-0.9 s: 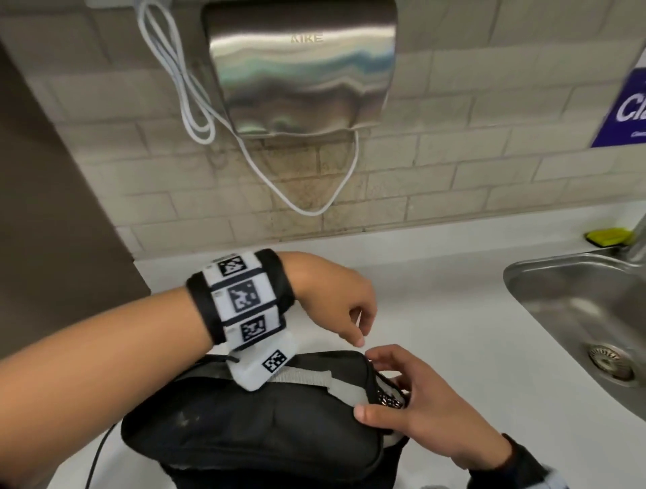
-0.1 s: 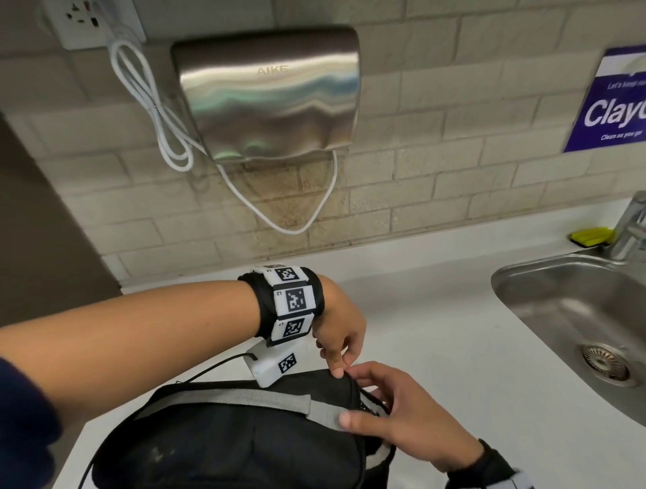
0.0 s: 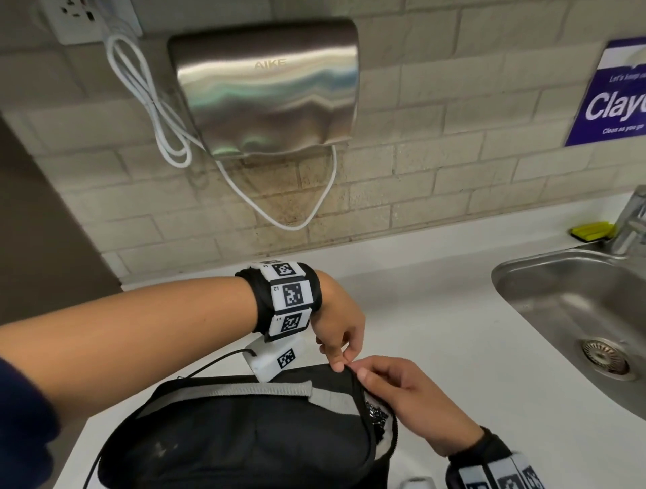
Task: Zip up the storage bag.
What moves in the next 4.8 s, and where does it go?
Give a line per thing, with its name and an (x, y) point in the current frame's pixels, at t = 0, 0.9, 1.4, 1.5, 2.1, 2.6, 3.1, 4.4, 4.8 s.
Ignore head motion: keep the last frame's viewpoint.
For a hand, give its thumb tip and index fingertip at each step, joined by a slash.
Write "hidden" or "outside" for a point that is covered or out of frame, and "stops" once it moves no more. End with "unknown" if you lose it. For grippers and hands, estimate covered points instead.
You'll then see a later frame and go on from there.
black storage bag with grey strap: (245, 432) (246, 441) (248, 449) (250, 451) (250, 455) (249, 455) (263, 467) (251, 467) (268, 468)
left hand: (342, 368)/(336, 361) (341, 360)/(334, 360) (340, 317)/(338, 311) (329, 313)/(324, 312) (368, 476)/outside outside outside outside outside
right hand: (354, 373)/(343, 373) (384, 427)/(383, 434) outside/(370, 486) outside outside (364, 485)/(354, 460) (368, 462)/(372, 457) outside outside

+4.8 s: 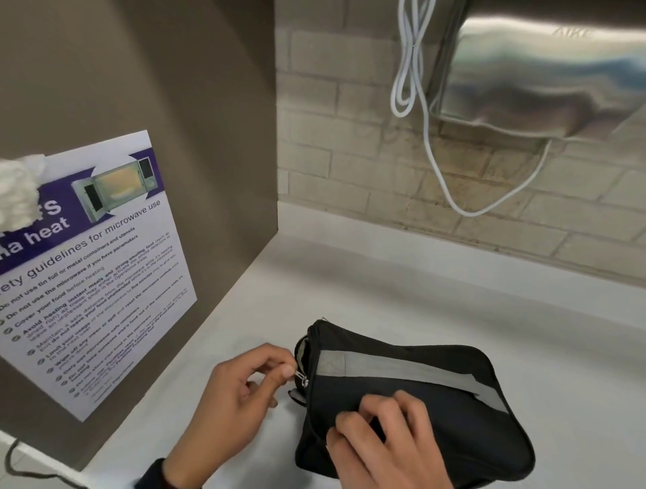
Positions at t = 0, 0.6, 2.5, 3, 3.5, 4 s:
black storage bag with grey strap: (412, 405) (387, 397) (387, 400) (370, 381) (358, 368) (333, 285)
left hand: (288, 369)/(297, 378) (280, 336)/(276, 335) (270, 372)/(276, 335) unknown
right hand: (346, 427)/(344, 439) (295, 387)/(293, 374) (318, 435)/(325, 408) unknown

